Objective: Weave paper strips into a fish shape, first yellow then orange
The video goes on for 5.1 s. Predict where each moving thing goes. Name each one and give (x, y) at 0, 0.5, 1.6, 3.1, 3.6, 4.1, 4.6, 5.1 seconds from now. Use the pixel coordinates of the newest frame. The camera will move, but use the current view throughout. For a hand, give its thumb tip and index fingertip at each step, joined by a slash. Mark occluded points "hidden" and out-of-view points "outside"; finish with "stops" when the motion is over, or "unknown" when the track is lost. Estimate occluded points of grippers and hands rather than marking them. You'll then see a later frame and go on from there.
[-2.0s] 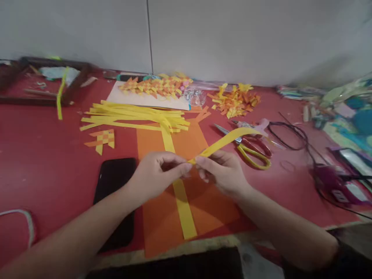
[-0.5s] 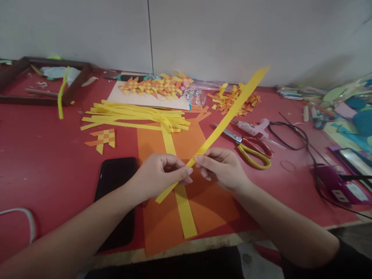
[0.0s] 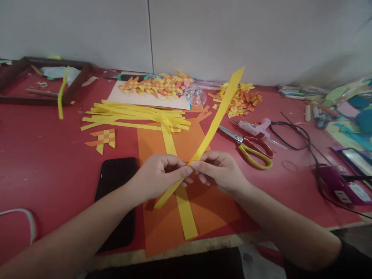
long yellow paper strip: (204, 145) (203, 148) (197, 160) (189, 165) (185, 172) (177, 184) (174, 191) (171, 202)
right hand: (192, 163)/(197, 171) (198, 156)/(206, 160) (197, 153)/(205, 162) (194, 156)/(201, 162) (193, 159)/(201, 166) (192, 160)/(199, 166) (197, 155)/(205, 160) (199, 151)/(206, 160)

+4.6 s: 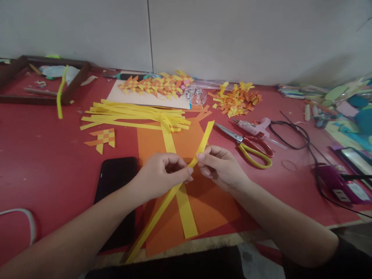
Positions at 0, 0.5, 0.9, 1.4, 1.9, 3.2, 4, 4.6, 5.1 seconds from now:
long yellow paper strip: (174, 191) (171, 201) (166, 203) (163, 205) (162, 213) (174, 208) (224, 202) (218, 217) (220, 215)
left hand: (195, 172)/(191, 179) (196, 170)/(191, 181) (196, 168)/(193, 174) (195, 172)/(191, 176) (193, 164)/(193, 170) (196, 174)/(191, 181) (193, 157)/(186, 159) (194, 174)/(190, 174) (194, 169)/(191, 177)
right hand: (197, 155)/(206, 160) (199, 150)/(206, 159) (196, 153)/(203, 160) (198, 150)/(204, 157) (193, 157)/(199, 161) (201, 145)/(205, 150) (191, 159)/(194, 162) (191, 164)/(194, 167) (192, 166)/(196, 169)

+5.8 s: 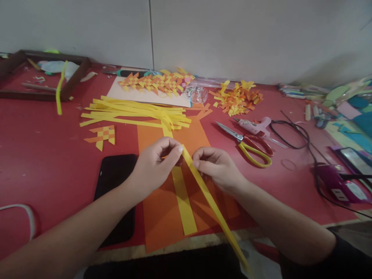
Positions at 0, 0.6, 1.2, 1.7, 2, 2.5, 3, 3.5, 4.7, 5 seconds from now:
long yellow paper strip: (212, 203) (199, 175) (189, 166) (171, 146) (167, 137) (132, 123) (193, 171) (199, 165) (217, 216) (219, 216)
left hand: (182, 147)/(182, 155) (177, 135)/(171, 144) (192, 154)/(183, 158) (173, 131)/(167, 144) (196, 163)/(190, 167) (165, 129)/(159, 140) (207, 196)/(190, 197) (177, 137)/(169, 143) (199, 179)/(188, 174) (200, 177)/(190, 171)
right hand: (193, 163)/(195, 165) (195, 163)/(196, 166) (191, 164)/(194, 166) (193, 166)/(194, 167) (190, 163)/(194, 165) (197, 162)/(198, 163) (199, 149)/(196, 156) (200, 166)/(207, 170) (192, 163)/(195, 165) (192, 163)/(196, 166)

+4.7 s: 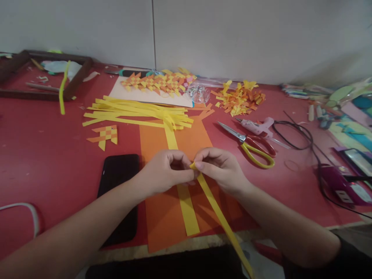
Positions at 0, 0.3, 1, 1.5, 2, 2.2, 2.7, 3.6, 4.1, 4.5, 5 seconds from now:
long yellow paper strip: (221, 217) (222, 217) (222, 216) (214, 197) (204, 179) (205, 177) (199, 175) (160, 136) (161, 131) (172, 142) (214, 169)
left hand: (202, 179)/(190, 174) (203, 177)/(193, 171) (201, 161)/(192, 165) (187, 145)/(179, 150) (170, 129)/(163, 135) (177, 130)/(170, 135) (197, 158)/(184, 158) (181, 135)/(176, 145) (185, 139)/(180, 147) (185, 141)/(175, 156) (200, 167)/(193, 161)
right hand: (195, 163)/(197, 165) (195, 163)/(199, 166) (197, 162)/(202, 164) (197, 164)/(200, 165) (197, 165)/(198, 165) (198, 161)/(200, 163) (197, 164)/(199, 165) (197, 160)/(200, 163) (198, 163)/(200, 164) (205, 151)/(202, 156) (206, 156)/(210, 165)

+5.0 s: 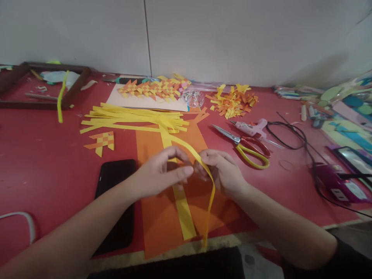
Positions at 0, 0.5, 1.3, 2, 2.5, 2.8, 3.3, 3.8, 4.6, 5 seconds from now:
long yellow paper strip: (208, 171) (205, 167) (205, 169) (206, 167) (204, 171) (209, 193) (210, 209) (214, 207) (214, 209) (221, 213)
left hand: (193, 170)/(187, 164) (175, 144)/(163, 135) (175, 144)/(161, 139) (173, 144)/(165, 138) (177, 151)/(165, 139) (187, 166)/(185, 151) (172, 151)/(173, 144) (181, 151)/(173, 143) (188, 163)/(179, 164) (190, 166)/(184, 170)
right hand: (200, 159)/(204, 168) (202, 163)/(209, 171) (200, 162)/(209, 170) (201, 161)/(209, 170) (194, 166)/(197, 176) (193, 164)/(186, 184) (188, 160)/(191, 169) (192, 171)/(192, 169) (189, 161)/(192, 167) (188, 162)/(190, 165)

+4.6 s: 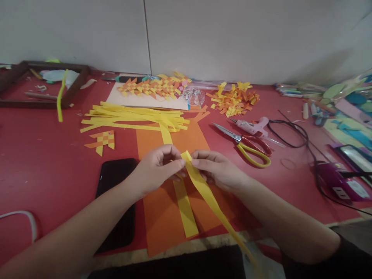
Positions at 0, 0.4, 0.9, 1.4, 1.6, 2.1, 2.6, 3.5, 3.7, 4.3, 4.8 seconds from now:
long yellow paper strip: (215, 208) (222, 212) (226, 215) (224, 214) (226, 217) (226, 219) (225, 219) (222, 221) (221, 219) (217, 212) (217, 211)
left hand: (189, 161)/(180, 163) (191, 165)/(185, 168) (192, 166)/(188, 172) (190, 165)/(187, 172) (190, 170)/(186, 177) (189, 172)/(187, 178) (191, 170)/(188, 177) (192, 164)/(186, 173) (192, 165)/(182, 174) (187, 153)/(184, 161) (187, 153)/(184, 161)
right hand: (189, 160)/(193, 165) (189, 161)/(191, 163) (192, 166)/(195, 166) (193, 165)/(196, 165) (192, 170)/(195, 170) (194, 172)/(196, 173) (195, 170)/(197, 172) (193, 166)/(197, 168) (194, 161)/(198, 162) (192, 154)/(198, 157) (193, 154)/(199, 157)

